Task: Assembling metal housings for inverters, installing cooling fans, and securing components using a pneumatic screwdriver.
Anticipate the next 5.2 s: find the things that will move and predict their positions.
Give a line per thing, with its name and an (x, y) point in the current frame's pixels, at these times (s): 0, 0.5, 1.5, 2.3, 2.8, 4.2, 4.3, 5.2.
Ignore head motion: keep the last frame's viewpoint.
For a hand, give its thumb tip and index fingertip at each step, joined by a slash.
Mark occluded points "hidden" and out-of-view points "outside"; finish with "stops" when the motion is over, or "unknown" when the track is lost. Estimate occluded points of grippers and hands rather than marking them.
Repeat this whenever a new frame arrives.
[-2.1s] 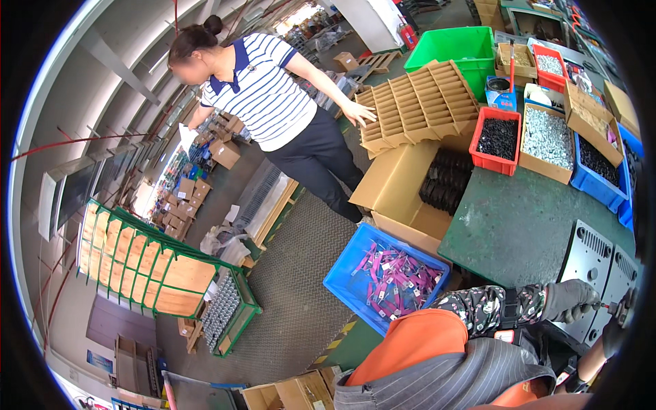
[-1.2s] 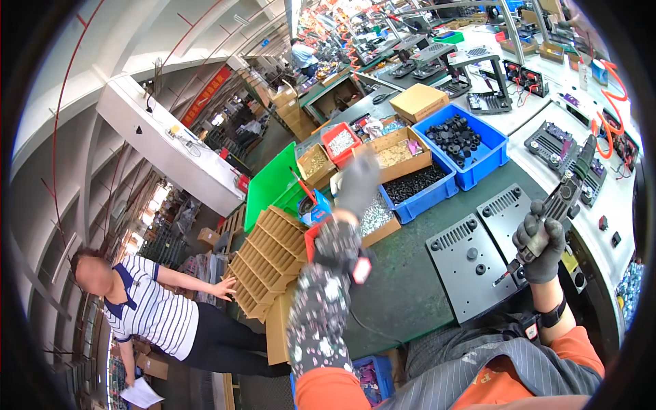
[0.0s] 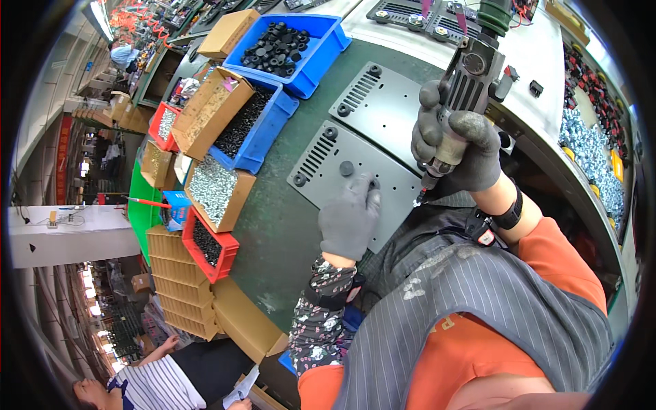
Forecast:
pneumatic screwdriver: (463, 97) (449, 113) (438, 90) (439, 101) (434, 112) (435, 125) (435, 126) (425, 132)
round black rubber foot: (373, 184) (387, 183) (415, 182) stops
left hand: (378, 196)/(372, 179) (421, 197)/(410, 190) (377, 169)/(380, 161) (366, 162)/(392, 187) (368, 163)/(393, 187) (368, 209)/(362, 206) (371, 219)/(365, 216) (369, 236)/(357, 221)
right hand: (460, 118)/(425, 94) (412, 180)/(397, 147) (426, 129)/(403, 99) (449, 91)/(415, 71) (447, 90)/(405, 67) (435, 109)/(400, 90) (435, 108)/(401, 88) (425, 132)/(387, 106)

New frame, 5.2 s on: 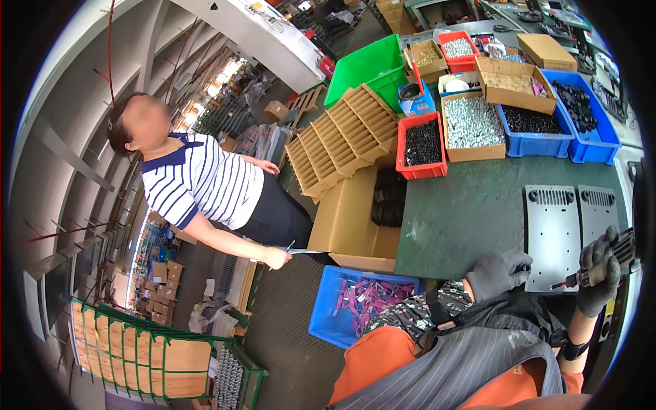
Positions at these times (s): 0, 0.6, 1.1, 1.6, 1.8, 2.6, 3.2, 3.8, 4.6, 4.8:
pneumatic screwdriver: (609, 262) (615, 256) (584, 249) (565, 237) (560, 239) (603, 258) (586, 246) (552, 292) (545, 260) (544, 258)
round black rubber foot: hidden (514, 280) hidden hidden hidden (534, 280) stops
left hand: (524, 277)/(527, 260) (512, 291)/(513, 275) (529, 292)/(519, 285) (535, 286)/(529, 274) (532, 287)/(525, 278) (473, 96)/(464, 96) (554, 281)/(557, 242) (537, 255)/(547, 245) (422, 144)/(419, 146) (417, 139)/(417, 140)
right hand: (611, 261)/(609, 226) (594, 264)/(597, 232) (536, 273)/(546, 252) (538, 266)/(540, 244) (536, 267)/(537, 232) (571, 284)/(571, 249) (559, 261)/(571, 221) (546, 287)/(533, 280) (552, 269)/(537, 261) (553, 269)/(538, 261)

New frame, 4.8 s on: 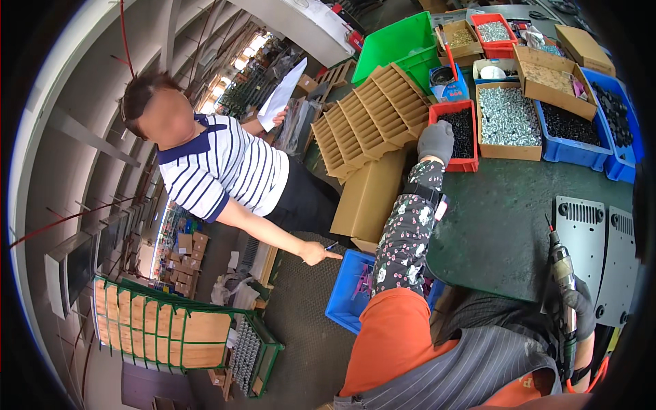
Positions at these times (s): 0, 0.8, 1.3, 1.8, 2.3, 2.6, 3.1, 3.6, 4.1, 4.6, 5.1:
pneumatic screwdriver: (564, 279) (565, 292) (566, 340) (560, 368) (558, 382) (560, 379) (565, 375) (567, 332) (563, 318) (563, 322) (564, 313)
left hand: (449, 127)/(448, 128) (519, 195)/(528, 198) (559, 232)/(564, 247) (584, 257)/(578, 270) (568, 234)/(573, 231) (571, 239)/(573, 234) (574, 252)/(578, 239) (557, 226)/(561, 242) (548, 222)/(553, 234) (556, 243)/(557, 246) (551, 237)/(556, 241)
right hand: (570, 294)/(558, 279) (559, 313)/(554, 289) (551, 363)/(557, 332) (540, 397)/(555, 369) (540, 397)/(557, 376) (542, 393)/(558, 370) (544, 393)/(567, 364) (549, 355)/(561, 323) (546, 342)/(555, 308) (554, 359)/(559, 311) (557, 346)/(564, 300)

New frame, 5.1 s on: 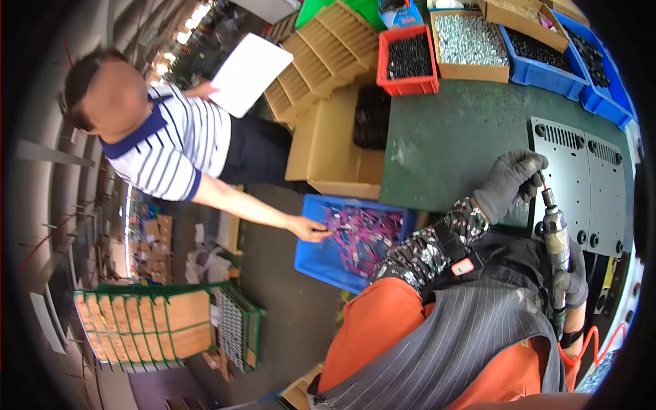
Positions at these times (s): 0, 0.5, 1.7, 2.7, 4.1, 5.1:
pneumatic screwdriver: (557, 246) (541, 237) (606, 210) hidden hidden hidden
gray L-shaped metal housing: (562, 182) (562, 182) (562, 182) (565, 158) (564, 153) (517, 133)
round black rubber foot: (581, 237) (581, 237) hidden hidden (582, 200) hidden
round black rubber foot: (540, 229) (540, 229) (540, 229) hidden (579, 167) hidden
left hand: (533, 160)/(539, 165) (530, 154)/(537, 161) (517, 251)/(510, 233) (568, 195)/(565, 169) (576, 198)/(570, 168) (475, 196)/(472, 169)
right hand: (555, 282)/(553, 232) (560, 273)/(559, 229) (596, 240)/(587, 205) (608, 266)/(603, 226) (565, 318)/(569, 282) (604, 324)/(598, 315)

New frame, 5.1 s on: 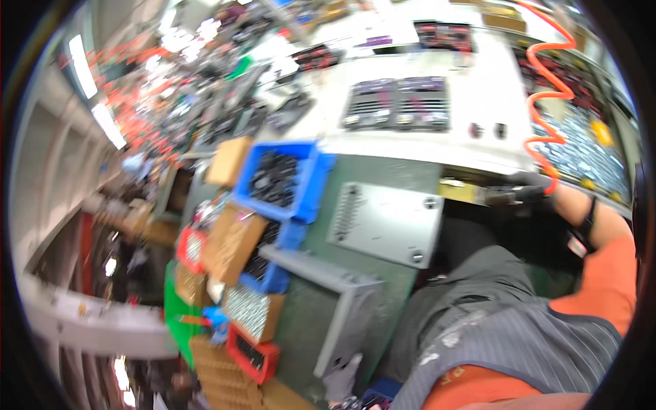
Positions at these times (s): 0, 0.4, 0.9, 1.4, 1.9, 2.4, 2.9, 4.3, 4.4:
pneumatic screwdriver: (507, 194) (499, 178) stops
gray L-shaped metal housing: (328, 292) (332, 291) (342, 318) (347, 314) (349, 287) (349, 276) stops
gray L-shaped metal housing: (387, 223) (387, 223) (398, 214) (372, 234) (378, 217) (371, 207) (373, 199) stops
red and black rocker switch: (476, 130) (476, 130) (476, 130) (476, 130) (476, 130) (476, 130) hidden (399, 166) (398, 166)
left hand: (362, 355)/(343, 347) (337, 359)/(329, 361) (367, 357)/(339, 344) (380, 351)/(368, 341) (389, 326)/(383, 319) (387, 307)/(374, 302) (381, 317)/(359, 309) (381, 236)/(378, 227) (367, 219)/(361, 211)
right hand: (508, 178)/(499, 191) (453, 228)/(444, 238) (478, 226)/(452, 199) (440, 171)/(397, 168) (415, 151)/(437, 181) (444, 167)/(436, 166) (484, 142)/(475, 125) (414, 179)/(401, 151) (410, 180)/(397, 151)

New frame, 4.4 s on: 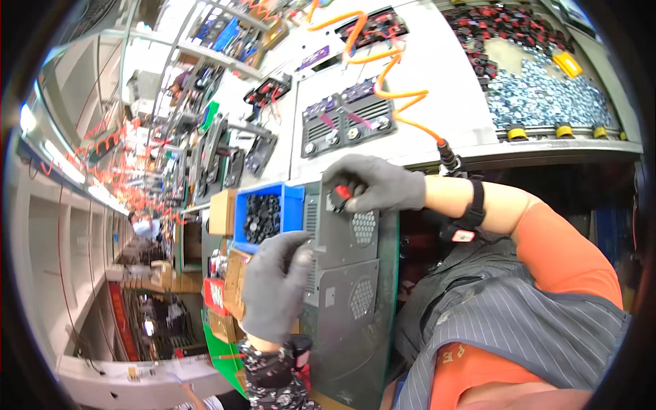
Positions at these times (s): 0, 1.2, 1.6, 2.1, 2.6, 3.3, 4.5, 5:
red and black rocker switch: hidden hidden hidden hidden (364, 264) (340, 291) (343, 288) hidden
left hand: (313, 257)/(312, 248) (315, 214)/(313, 200) (328, 205)/(323, 193) (367, 211)/(358, 180) (296, 318)/(283, 299) (342, 312)/(327, 308) (273, 380)/(270, 378) (366, 403)/(368, 405)
right hand: (353, 204)/(334, 184) (318, 196)/(310, 173) (316, 202)/(301, 179) (316, 235)/(295, 214) (375, 273)/(355, 258) (359, 297)/(343, 304) (336, 283)/(340, 257) (342, 202)/(357, 195)

